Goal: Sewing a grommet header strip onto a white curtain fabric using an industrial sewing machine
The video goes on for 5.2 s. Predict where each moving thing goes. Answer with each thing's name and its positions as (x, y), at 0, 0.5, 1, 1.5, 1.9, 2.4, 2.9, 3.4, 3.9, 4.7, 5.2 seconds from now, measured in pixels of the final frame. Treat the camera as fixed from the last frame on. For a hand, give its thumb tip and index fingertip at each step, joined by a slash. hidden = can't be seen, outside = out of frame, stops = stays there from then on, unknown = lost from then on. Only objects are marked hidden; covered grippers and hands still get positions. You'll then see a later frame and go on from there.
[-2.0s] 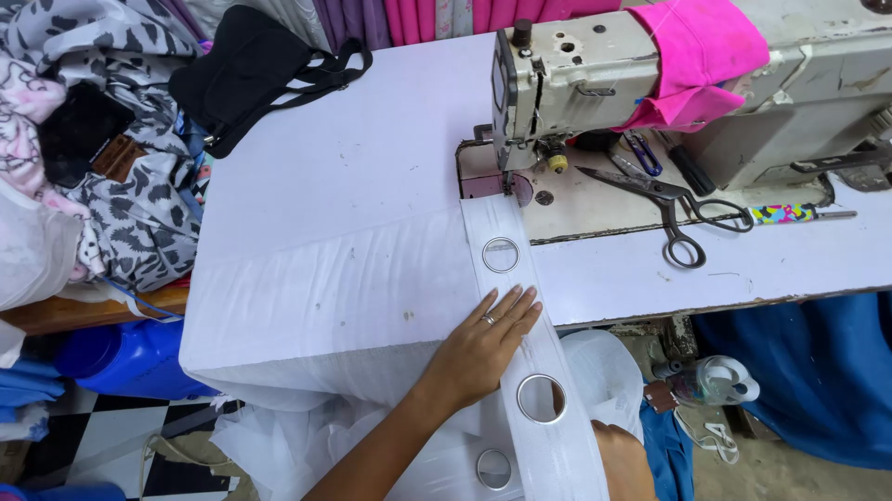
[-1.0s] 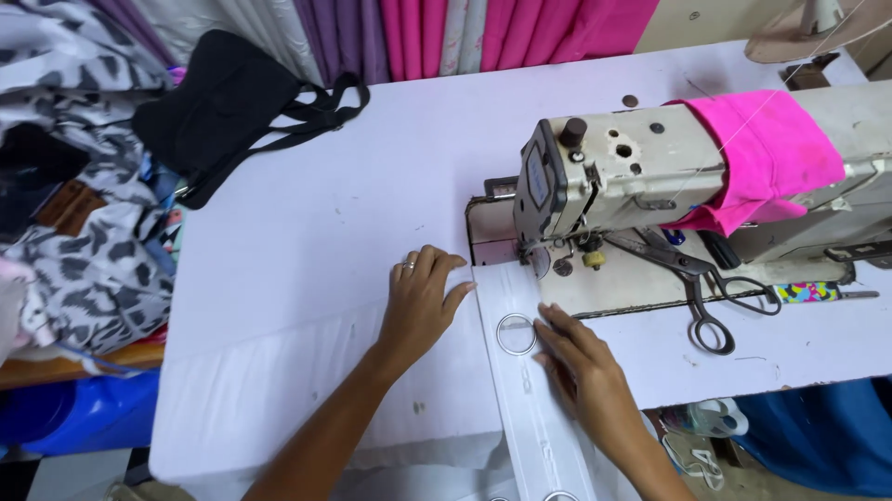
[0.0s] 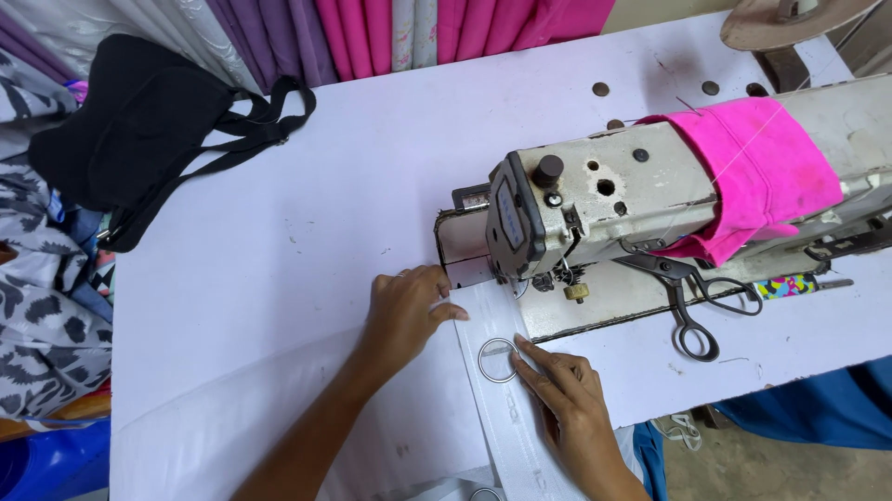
sheer white curtain fabric: (362, 431) (374, 425) (400, 414) (409, 410) (407, 418) (409, 417) (413, 406) (355, 435) (342, 451) (372, 440) (375, 440)
bright pink cloth with pins: (755, 174) (755, 174) (755, 174) (755, 174) (755, 174) (738, 182) (753, 184) (749, 176) (764, 175) stops
left hand: (468, 316)/(445, 301) (450, 290)/(449, 295) (463, 293)/(451, 292) (465, 294)/(451, 293) (467, 293)/(453, 292) (467, 295)/(454, 293) (466, 295)/(453, 295) (466, 297)/(452, 294) (455, 303)/(452, 300) (462, 302)/(456, 303) (464, 304)/(459, 304)
right hand: (533, 386)/(513, 351) (529, 384)/(515, 352) (727, 296)/(720, 285) (808, 238)/(811, 239) (778, 161)/(778, 149) (742, 99)/(736, 95) (807, 107)/(814, 101) (751, 148)/(751, 143) unknown

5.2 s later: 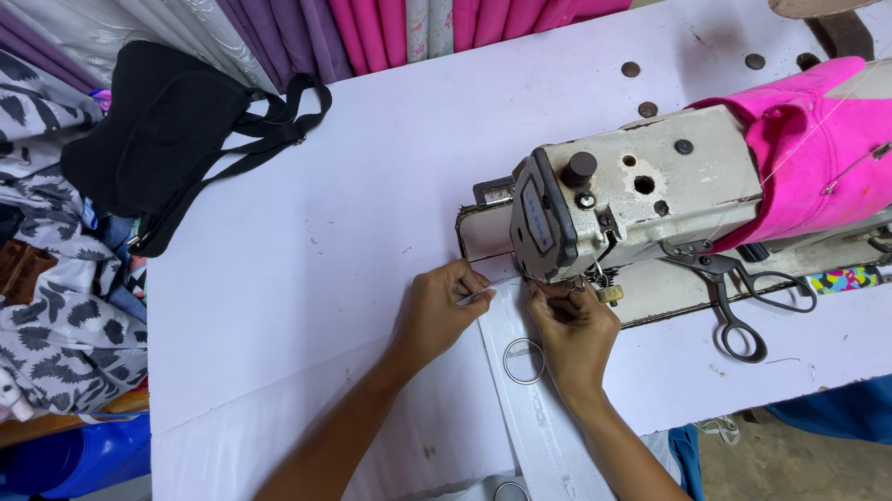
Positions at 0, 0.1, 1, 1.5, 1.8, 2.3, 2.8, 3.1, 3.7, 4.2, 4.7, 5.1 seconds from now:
white grommet header strip: (535, 402) (535, 402) (533, 395) (537, 374) (535, 388) (541, 393) (546, 390) stops
sheer white curtain fabric: (397, 434) (396, 435) (393, 443) (412, 436) (392, 434) (396, 420) (409, 415) (409, 414) stops
left hand: (483, 297)/(478, 297) (484, 298)/(479, 298) (497, 299)/(484, 295) (504, 291)/(488, 286) (502, 289)/(492, 280) stops
right hand: (539, 292)/(541, 291) (539, 293)/(540, 292) (538, 285)/(534, 278) (538, 277)/(543, 269) (531, 284)/(537, 276) (540, 288)/(553, 295) (545, 293)/(552, 287) (546, 293)/(554, 297) (536, 287)/(560, 315) (538, 290)/(562, 308) (535, 282)/(552, 315) (545, 289)/(546, 292)

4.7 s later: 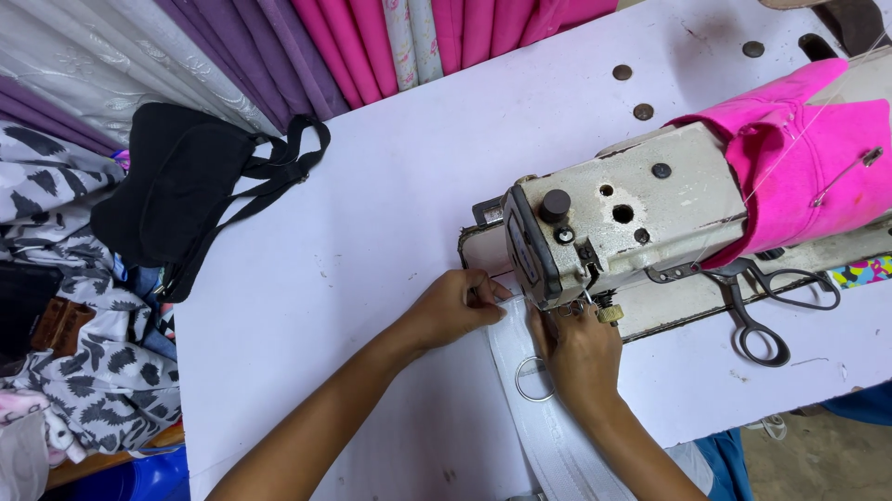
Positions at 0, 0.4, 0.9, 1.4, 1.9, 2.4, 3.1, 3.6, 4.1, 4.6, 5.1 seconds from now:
sheer white curtain fabric: (411, 445) (411, 444) (415, 448) (429, 443) (432, 446) (407, 459) (406, 459) (404, 463) (408, 463) stops
left hand: (495, 313)/(495, 310) (498, 314)/(494, 310) (503, 317)/(499, 311) (511, 312)/(500, 310) (510, 309)/(495, 289) (498, 308)/(487, 292) (492, 313)/(486, 285) (492, 316)/(486, 288) (494, 317)/(487, 294) (495, 316)/(484, 288) (497, 312)/(482, 275)
right hand: (533, 305)/(554, 338) (543, 313)/(544, 316) (559, 318)/(539, 312) (560, 310)/(574, 325) (559, 311)/(578, 328) (544, 314)/(566, 319) (528, 300)/(548, 297) (516, 294)/(528, 290) (526, 298)/(530, 300) (528, 302)/(534, 303) (523, 297)/(533, 297)

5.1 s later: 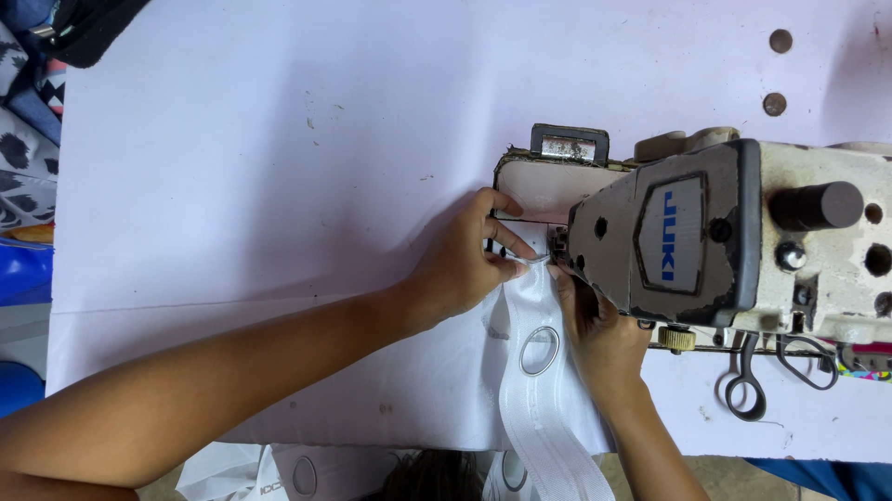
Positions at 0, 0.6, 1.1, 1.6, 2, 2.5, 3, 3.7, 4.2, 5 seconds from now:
white grommet header strip: (539, 392) (535, 398) (543, 419) (513, 435) (503, 423) (497, 455) (419, 441) outside outside (523, 463)
sheer white curtain fabric: (355, 397) (358, 392) (336, 403) (282, 393) (302, 376) (279, 441) (270, 495) (314, 450) (319, 441) (311, 448)
left hand: (520, 268)/(519, 216) (518, 270)/(523, 216) (351, 331)/(346, 311) (49, 190)/(42, 190) (70, 265)/(30, 251) outside outside outside outside/(534, 479) (532, 357)/(564, 344)
right hand: (555, 262)/(566, 267) (548, 277)/(559, 268) (563, 316)/(575, 288) (560, 473)/(570, 459) (538, 488)/(542, 478) outside outside outside outside (546, 498)/(577, 465)

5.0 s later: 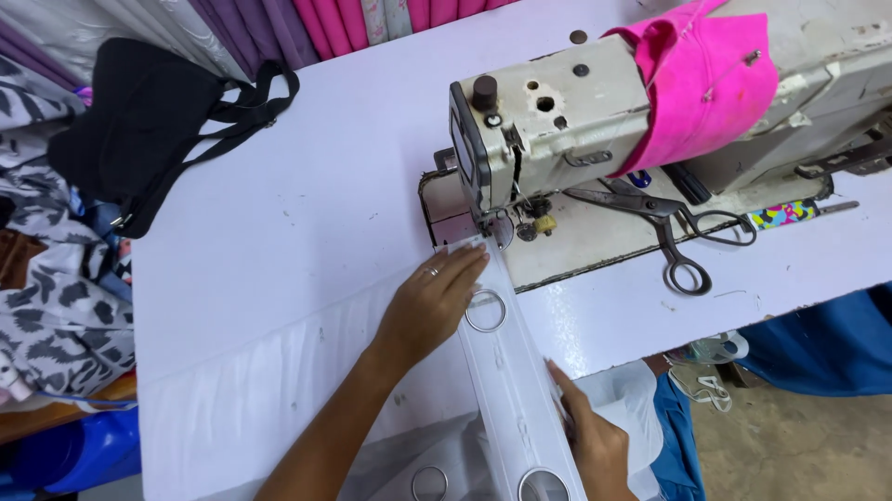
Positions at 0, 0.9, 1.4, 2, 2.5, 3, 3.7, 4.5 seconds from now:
white grommet header strip: (507, 373) (501, 363) (506, 364) (508, 354) (513, 358) (503, 347) (508, 344) (481, 352)
sheer white curtain fabric: (334, 404) (331, 392) (328, 391) (340, 364) (352, 359) (358, 342) (344, 347) (327, 363)
left hand: (472, 282)/(484, 259) (472, 278)/(478, 250) (473, 277)/(480, 248) (479, 283)/(482, 260) (491, 332)/(504, 264) (466, 286)/(501, 257) (460, 287)/(496, 265) (462, 299)/(477, 260)
right hand: (555, 412)/(559, 366) (560, 418)/(544, 380) (593, 421)/(559, 388) (549, 351)/(549, 309) (532, 306)/(524, 277) (527, 278)/(516, 259) (522, 294)/(512, 257) (501, 266)/(487, 275)

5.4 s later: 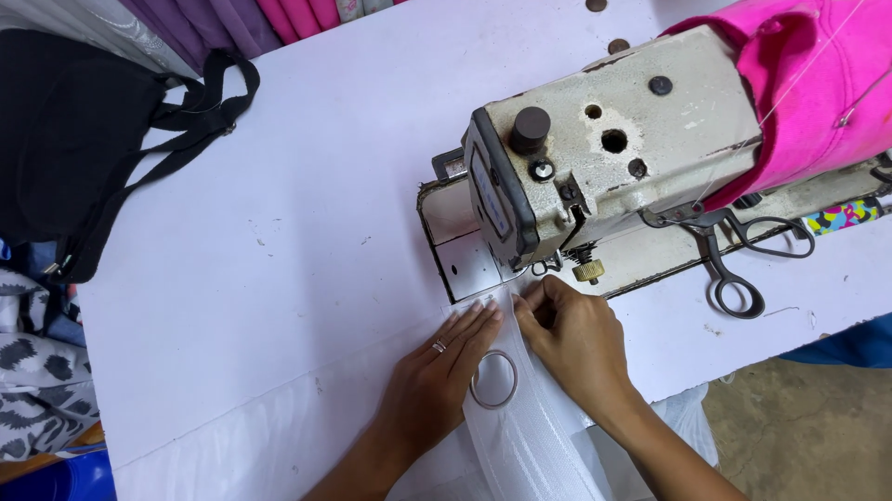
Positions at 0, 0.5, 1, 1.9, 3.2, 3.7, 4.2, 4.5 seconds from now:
sheer white curtain fabric: (321, 438) (317, 438) (323, 435) (336, 429) (344, 422) (339, 419) (335, 423) (327, 427)
left hand: (458, 348)/(499, 317) (479, 350)/(500, 318) (513, 369)/(505, 323) (503, 359)/(506, 315) (493, 346)/(504, 306) (489, 343)/(501, 306) (507, 355)/(502, 302) (503, 352)/(501, 297)
right hand: (518, 306)/(528, 318) (514, 299)/(536, 312) (526, 324)/(526, 303) (543, 331)/(518, 297) (532, 326)/(522, 309) (530, 321)/(514, 293) (529, 323)/(513, 291) (531, 331)/(513, 295)

